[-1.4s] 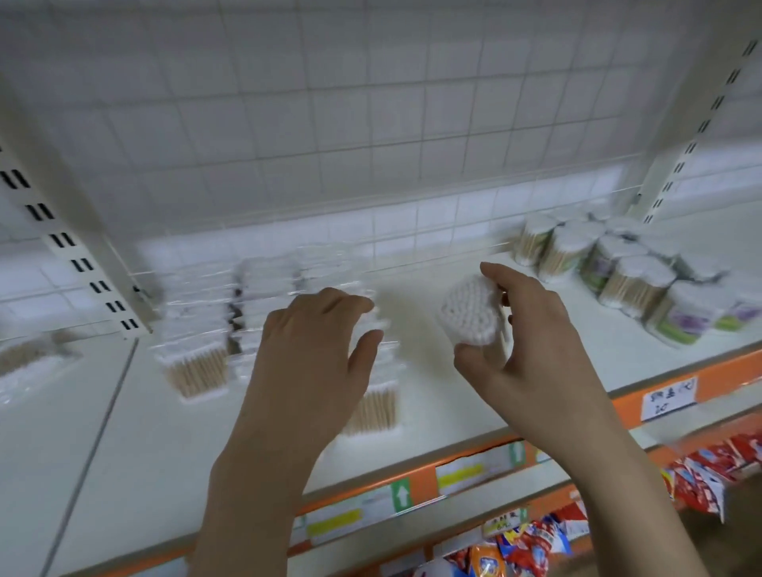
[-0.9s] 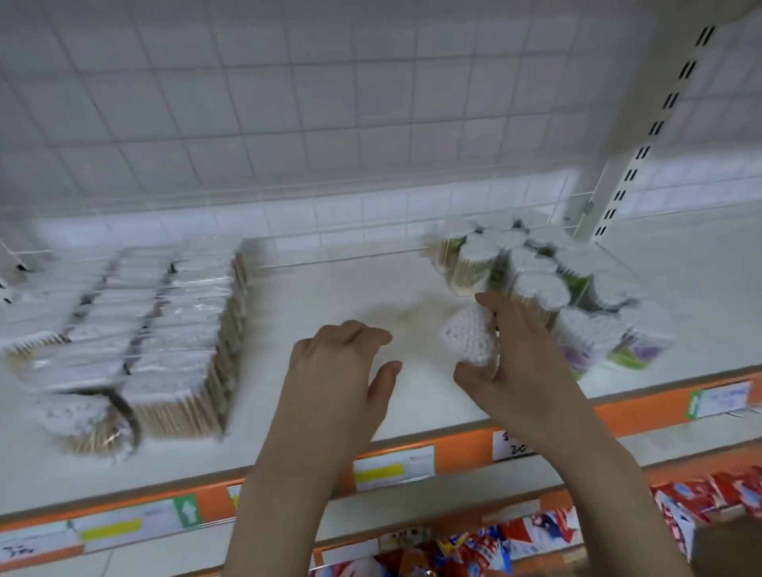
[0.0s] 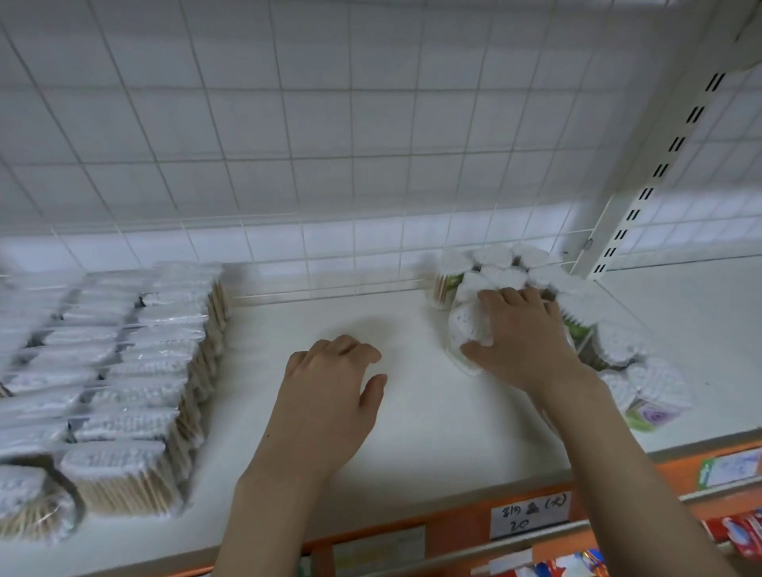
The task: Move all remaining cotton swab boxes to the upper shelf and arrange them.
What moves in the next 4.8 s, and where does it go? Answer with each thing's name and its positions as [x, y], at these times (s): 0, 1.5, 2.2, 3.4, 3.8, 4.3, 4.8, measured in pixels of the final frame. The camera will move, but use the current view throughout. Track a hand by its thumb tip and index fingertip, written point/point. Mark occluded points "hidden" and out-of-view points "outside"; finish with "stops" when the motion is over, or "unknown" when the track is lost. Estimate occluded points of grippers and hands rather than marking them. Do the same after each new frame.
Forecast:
left hand: [384, 365]/[384, 342] [268, 426]/[264, 391] outside outside outside outside outside
right hand: [462, 338]/[477, 294] [326, 374]/[334, 297] outside outside outside outside outside

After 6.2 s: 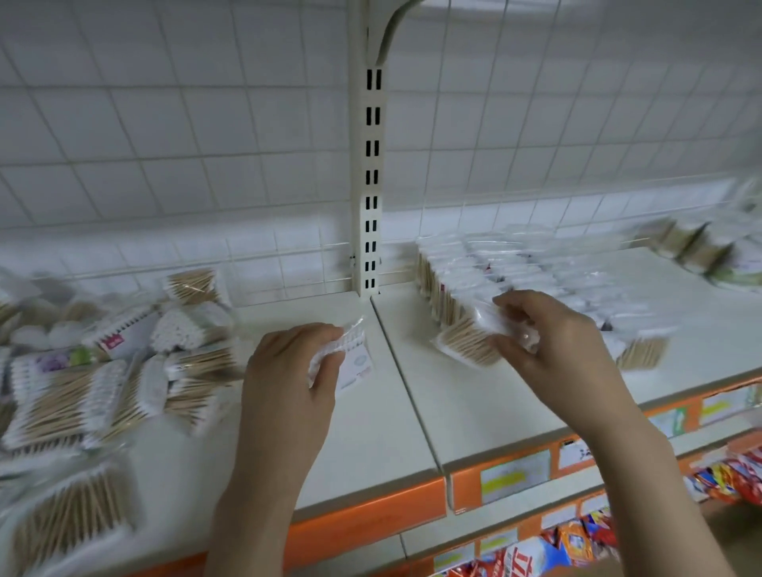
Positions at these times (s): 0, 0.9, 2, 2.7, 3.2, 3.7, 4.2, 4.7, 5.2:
cotton swab packet with pink logo: [348, 357] [439, 357] [502, 344] [493, 348] stops
clear cotton swab packet: [479, 335] [480, 331] [485, 318] [485, 318] hidden hidden hidden hidden hidden
cotton swab packet with pink logo: [65, 404] [65, 404] [65, 404] [65, 404] [65, 404] [105, 390] [94, 360] [257, 362] [353, 343]
clear cotton swab packet: [202, 360] [202, 360] [202, 360] [202, 360] [202, 360] [195, 360] [230, 350] [379, 365] [448, 377]
left hand: [332, 358]/[338, 333] [425, 351]/[432, 335] [492, 338]/[494, 310] [265, 395]/[257, 378] [66, 441]/[62, 378] [83, 417]/[89, 348] [55, 406]/[57, 358] [242, 387]/[245, 343] [349, 367]/[354, 330]
right hand: [494, 342]/[492, 306] [497, 313]/[469, 296] [570, 322]/[553, 303] [351, 356]/[335, 338] [232, 365]/[212, 335] [206, 367]/[195, 341] [246, 358]/[241, 336] [387, 388]/[369, 333] [460, 386]/[450, 356]

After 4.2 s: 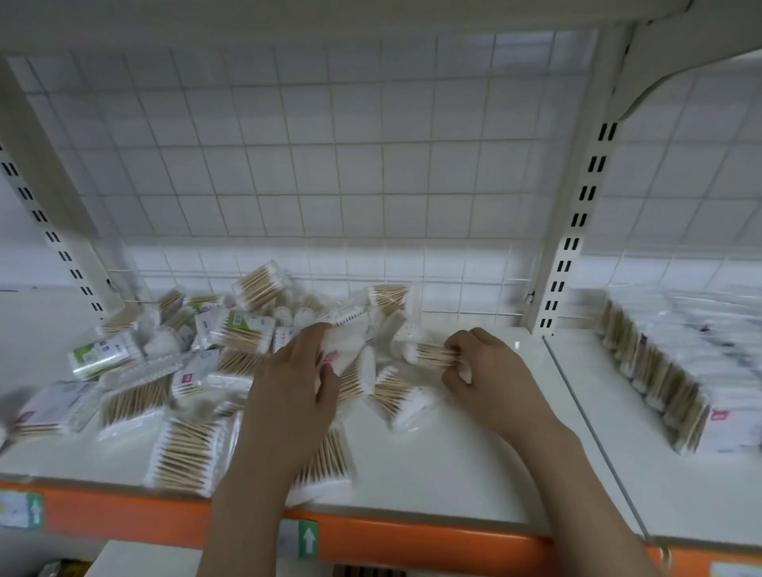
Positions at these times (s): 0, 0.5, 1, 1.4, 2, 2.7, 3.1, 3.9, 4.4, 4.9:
cotton swab packet with pink logo: [343, 339] [477, 370] [570, 373] [609, 377] [616, 410] outside outside [760, 462] stops
clear cotton swab packet: [431, 355] [591, 401] [678, 434] outside [744, 444] [749, 416] [749, 416] [749, 416] hidden hidden
left hand: [327, 366]/[333, 331] [467, 386]/[476, 348] [562, 394]/[573, 359] [603, 390]/[610, 357] [607, 416]/[612, 387] [758, 472]/outside outside/[757, 417] [729, 447]/[701, 379] [507, 430]/[481, 391] [334, 407]/[333, 364]
right hand: [447, 364]/[442, 345] [598, 426]/[588, 365] [694, 448]/[687, 410] outside/[756, 410] [757, 446]/[717, 408] outside outside outside [605, 421]/[581, 385] [418, 396]/[424, 361]

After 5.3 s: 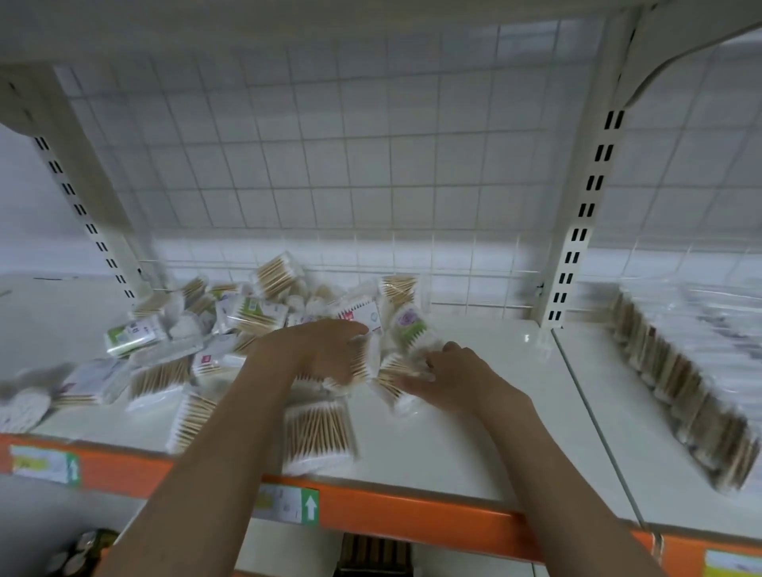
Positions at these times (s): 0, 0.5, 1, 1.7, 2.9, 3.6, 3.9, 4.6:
clear cotton swab packet: [399, 381] [431, 368] [539, 357] [615, 387] [511, 305] [518, 291] hidden hidden
clear cotton swab packet: [363, 360] [376, 355] [466, 344] [569, 361] [484, 337] [514, 319] [536, 309] [532, 300]
left hand: [343, 378]/[365, 347] [379, 391]/[383, 331] [479, 380]/[463, 309] [532, 362]/[540, 291] [460, 329]/[461, 310] [499, 310]/[499, 290] [520, 303]/[520, 285] [494, 295]/[481, 266]
right hand: [393, 377]/[421, 360] [416, 379]/[448, 362] [534, 365]/[558, 317] [639, 394]/[615, 343] [529, 289]/[510, 274] [548, 279]/[524, 265] [580, 290]/[567, 280] [540, 313]/[538, 306]

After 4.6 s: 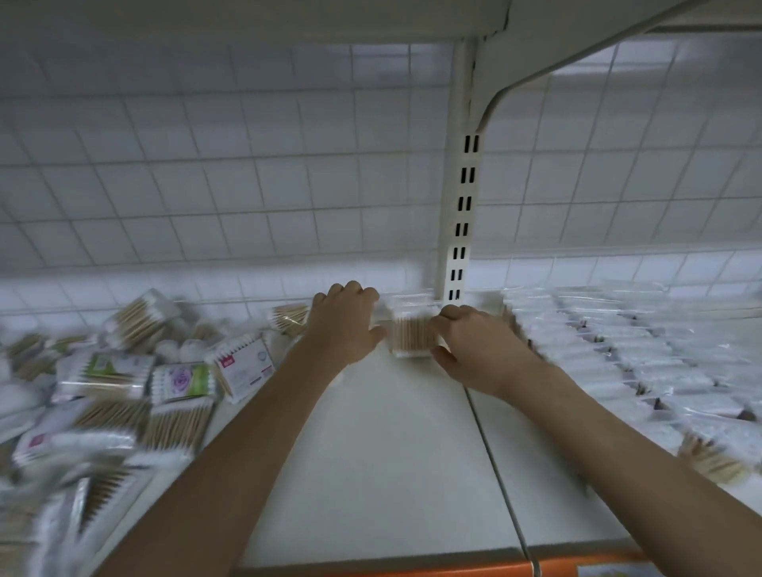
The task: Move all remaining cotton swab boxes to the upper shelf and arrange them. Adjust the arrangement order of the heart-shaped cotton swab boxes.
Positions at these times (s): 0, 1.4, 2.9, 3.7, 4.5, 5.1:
cotton swab packet with pink logo: [243, 365] [292, 357] [424, 339] stops
heart-shaped cotton swab box: hidden [363, 356] [499, 363] outside outside outside
left hand: [390, 320]/[377, 289] [277, 348]/[266, 331] [412, 337]/[398, 296] outside/[739, 376] outside outside
right hand: [432, 337]/[431, 328] [359, 384]/[376, 343] [502, 372]/[512, 312] outside outside outside

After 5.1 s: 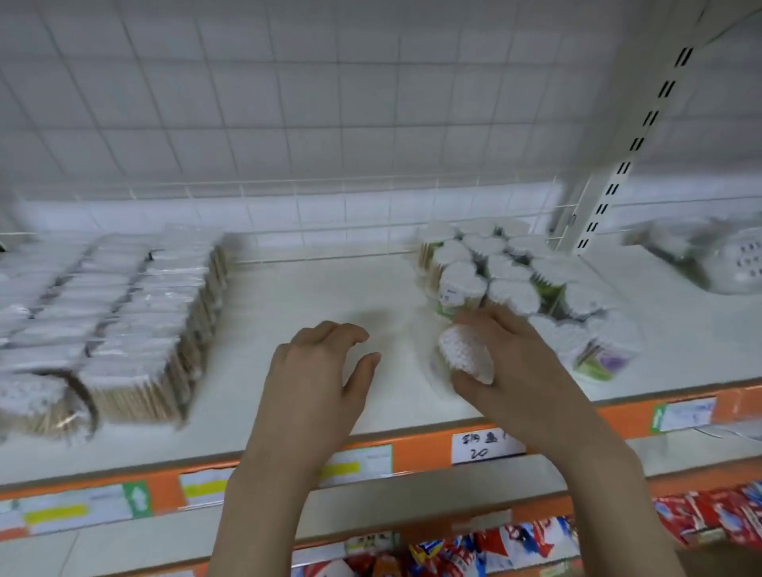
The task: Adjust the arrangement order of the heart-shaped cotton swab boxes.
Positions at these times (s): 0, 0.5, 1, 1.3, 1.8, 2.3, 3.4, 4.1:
heart-shaped cotton swab box: [462, 355] [484, 333] [481, 327] hidden hidden hidden hidden hidden
left hand: [372, 357]/[367, 340] [403, 341]/[393, 323] [418, 342]/[409, 324] [366, 350]/[358, 332] outside outside outside outside
right hand: [452, 363]/[447, 304] [487, 329]/[472, 294] [474, 326]/[471, 294] [407, 326]/[402, 296] outside/[1, 364] outside outside outside

